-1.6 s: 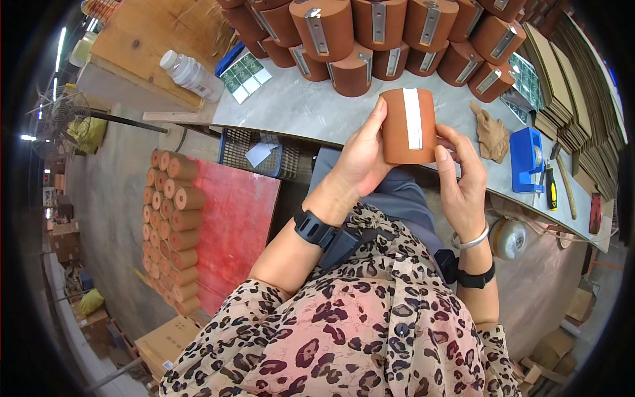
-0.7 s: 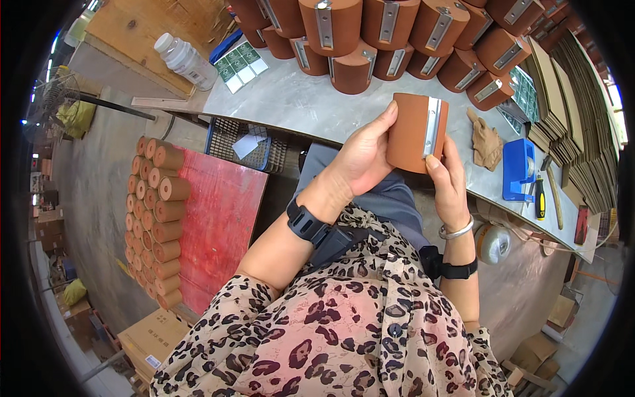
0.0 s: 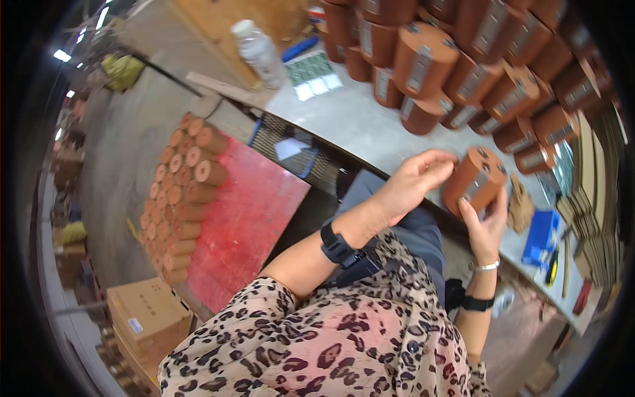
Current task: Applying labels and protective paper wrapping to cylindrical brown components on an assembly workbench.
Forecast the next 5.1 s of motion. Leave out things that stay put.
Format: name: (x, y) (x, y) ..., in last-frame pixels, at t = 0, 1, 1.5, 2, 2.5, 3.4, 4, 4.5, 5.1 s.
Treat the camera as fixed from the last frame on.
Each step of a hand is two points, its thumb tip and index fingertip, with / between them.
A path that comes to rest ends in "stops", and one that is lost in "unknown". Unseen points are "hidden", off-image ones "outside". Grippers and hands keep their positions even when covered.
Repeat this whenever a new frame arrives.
sheet of green labels: (313, 75) (339, 120) (406, 171) (383, 175) (379, 178) (363, 158) (308, 81) stops
single green label: hidden hidden hidden (410, 177) (401, 192) (439, 191) (432, 214) (433, 219) (443, 206)
left hand: (444, 162)/(453, 159) (344, 155)/(348, 140) (392, 216)/(397, 206) (386, 185)/(393, 173) (393, 194)/(395, 183) (364, 173)/(367, 157) (339, 116)/(314, 86) (402, 215)/(416, 222) (437, 221)/(433, 215)
right hand: (462, 202)/(485, 176) (473, 231)/(491, 201) (431, 189)/(438, 187) (418, 196)/(421, 189) (404, 209)/(411, 195) (452, 196)/(452, 196) (450, 217)/(449, 218) (448, 221)/(448, 225) (452, 212)/(459, 209)

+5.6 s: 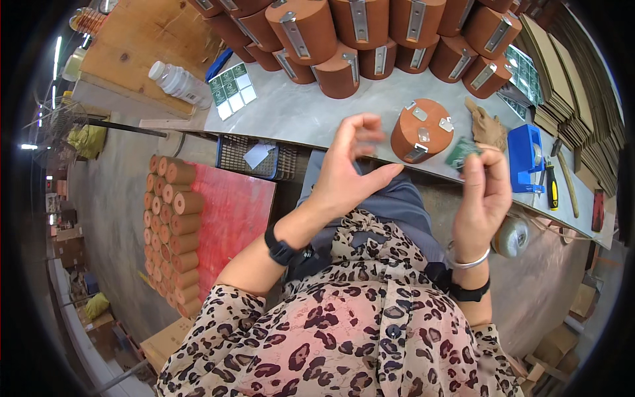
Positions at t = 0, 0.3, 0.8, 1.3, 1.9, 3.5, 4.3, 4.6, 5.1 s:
brown cylinder with metal strips: (422, 131) (425, 127) (421, 147) (419, 148) (431, 153) (408, 137) (405, 146) (416, 187) (393, 147)
single green label: (462, 154) (472, 161) (435, 152) (432, 151) (427, 156) (398, 136) (399, 146) (415, 192) (406, 166)
kraft paper wrapping strip: hidden hidden hidden hidden hidden (571, 81) (581, 103) (431, 146) (419, 168)
left hand: (398, 168)/(379, 122) (439, 152)/(414, 100) (414, 122)/(427, 119) (412, 123)/(424, 121) (422, 144)/(418, 113) (395, 145)/(403, 124) (393, 153)/(420, 139) (404, 191)/(424, 164) (399, 174)/(382, 117)
right hand: (470, 157)/(470, 161) (479, 160)/(477, 167) (444, 146)/(445, 154) (439, 145)/(442, 152) (429, 153)/(459, 124) (568, 104)/(582, 118) (561, 180)/(586, 171) (430, 245)/(463, 215) (450, 221)/(446, 198)

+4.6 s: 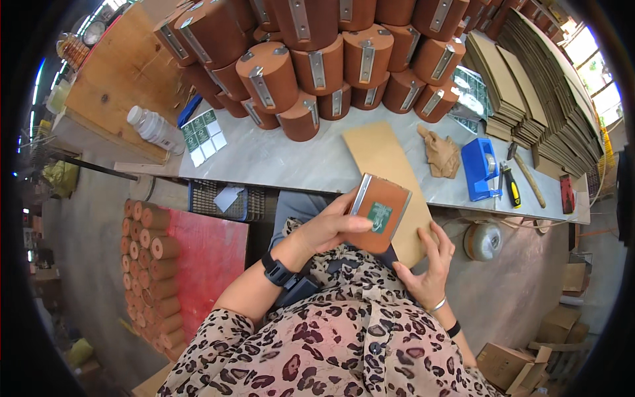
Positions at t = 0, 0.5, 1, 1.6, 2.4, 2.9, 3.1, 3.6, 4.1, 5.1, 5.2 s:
brown cylinder with metal strips: (377, 213) (350, 180) (381, 169) (381, 174) (377, 173) (377, 178) (378, 178) (357, 161) (368, 150) (383, 163) (387, 169)
single green label: (378, 217) (366, 196) hidden hidden hidden hidden hidden hidden hidden hidden hidden
kraft paper wrapping strip: (389, 174) (380, 196) (380, 208) (384, 207) (378, 175) (376, 190) (373, 188) (358, 159) (368, 150) (359, 170) (363, 173)
left hand: (367, 218)/(383, 191) (361, 204)/(341, 154) (379, 198)/(366, 147) (380, 177)/(368, 147) (372, 170)/(370, 157) (361, 168)/(372, 167) (359, 167)/(369, 167) (316, 154)/(322, 147) (363, 159)/(364, 157) (381, 187)/(368, 137) (379, 185)/(374, 139)
right hand: (401, 263)/(427, 230) (415, 238)/(408, 218) (413, 240)/(406, 220) (418, 211)/(412, 199) (384, 161)/(391, 152) (386, 164)/(392, 159) (381, 179)/(394, 152) (357, 187)/(356, 136) (350, 140)/(361, 143) (379, 190)/(388, 147) (388, 186)/(393, 148)

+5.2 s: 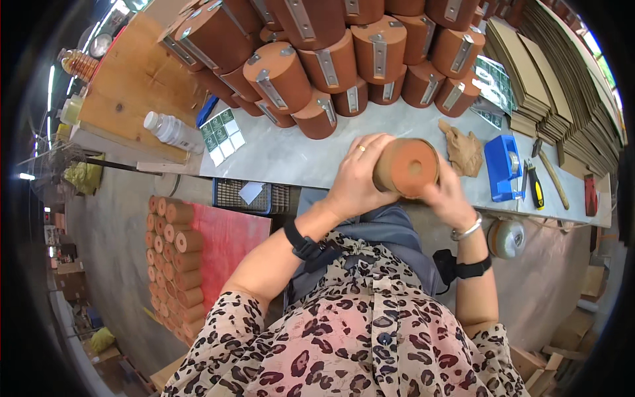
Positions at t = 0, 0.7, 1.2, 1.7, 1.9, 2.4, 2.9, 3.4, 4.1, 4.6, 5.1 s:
brown cylinder with metal strips: (408, 168) (460, 169) (534, 150) (532, 153) (529, 154) (523, 168) (497, 181) (383, 203) (225, 248) (200, 217) (196, 221)
kraft paper wrapping strip: (383, 171) (462, 170) (526, 147) (525, 152) (522, 152) (516, 165) (491, 177) (383, 208) (213, 247) (202, 220) (198, 222)
piece of clear tape: hidden hidden hidden (515, 193) (509, 198) (511, 195) (481, 183) hidden hidden hidden hidden
left hand: (399, 184)/(393, 136) (444, 176)/(436, 148) (516, 146)/(511, 142) (516, 157)/(512, 140) (514, 156)/(509, 138) (509, 181)/(504, 141) (486, 198)/(482, 151) (397, 214)/(416, 155) (212, 245)/(225, 232) (202, 227)/(204, 216) (197, 229)/(199, 221)
right hand: (408, 186)/(414, 145) (442, 189)/(459, 154) (512, 180)/(508, 182) (524, 193)/(517, 201) (511, 203)/(504, 211) (513, 199)/(514, 209) (486, 186)/(495, 192) (406, 223)/(442, 155) (366, 159)/(362, 143) (377, 163)/(376, 148) (411, 160)/(408, 142)

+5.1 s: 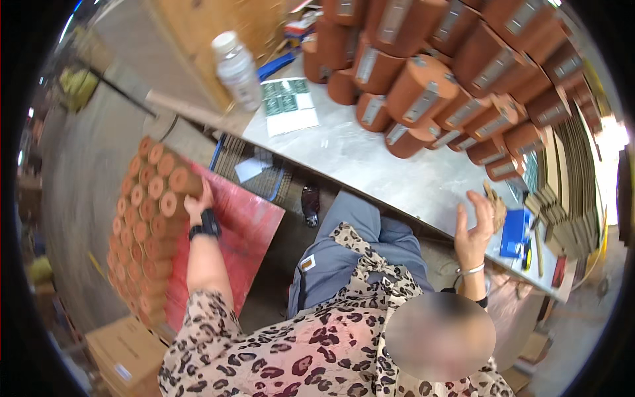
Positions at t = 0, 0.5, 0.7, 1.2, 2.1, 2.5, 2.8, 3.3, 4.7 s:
brown cylinder with metal strips: hidden (414, 14) (414, 14) (454, 108) (448, 209) (461, 207) (462, 204) (455, 202) (473, 211)
crumpled tan rag: (495, 206) (495, 206) (487, 224) (484, 229) (477, 186) (479, 249) (457, 261) (476, 244) (508, 213)
left hand: (183, 192)/(188, 183) (345, 131)/(318, 92) (409, 43)/outside (460, 155)/(424, 69) (450, 231)/(452, 180) (446, 229)/(457, 187) (443, 225)/(456, 196) (446, 224)/(452, 172) (460, 186)/(471, 194)
right hand: (461, 208)/(467, 194) (479, 230)/(490, 206) (475, 238)/(487, 213) (471, 232)/(482, 221) (470, 188)/(477, 177) (464, 248)/(484, 209) (437, 261)/(462, 218) (469, 246)/(474, 204) (504, 206)/(505, 199)

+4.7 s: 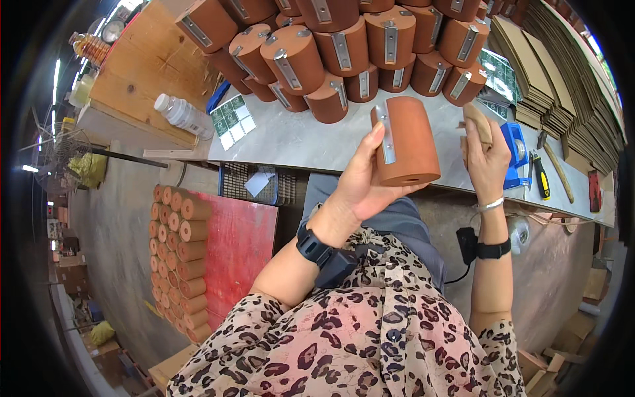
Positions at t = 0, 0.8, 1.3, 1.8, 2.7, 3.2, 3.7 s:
brown cylinder with metal strips: (406, 141) (393, 149) (390, 141) (397, 138) (407, 144) (387, 139) (392, 144)
crumpled tan rag: (476, 129) (476, 139) (475, 146) stops
left hand: (373, 121)/(413, 125) (368, 130)/(413, 131) (359, 122)/(402, 123) (364, 125)/(382, 109) (373, 130)/(393, 120) (354, 117)/(393, 116) (355, 119)/(403, 126)
right hand: (468, 123)/(469, 116) (453, 133)/(465, 119) (410, 164)/(420, 137) (397, 175)/(423, 134) (436, 161)/(434, 133) (425, 163)/(416, 133) (413, 164)/(420, 136)

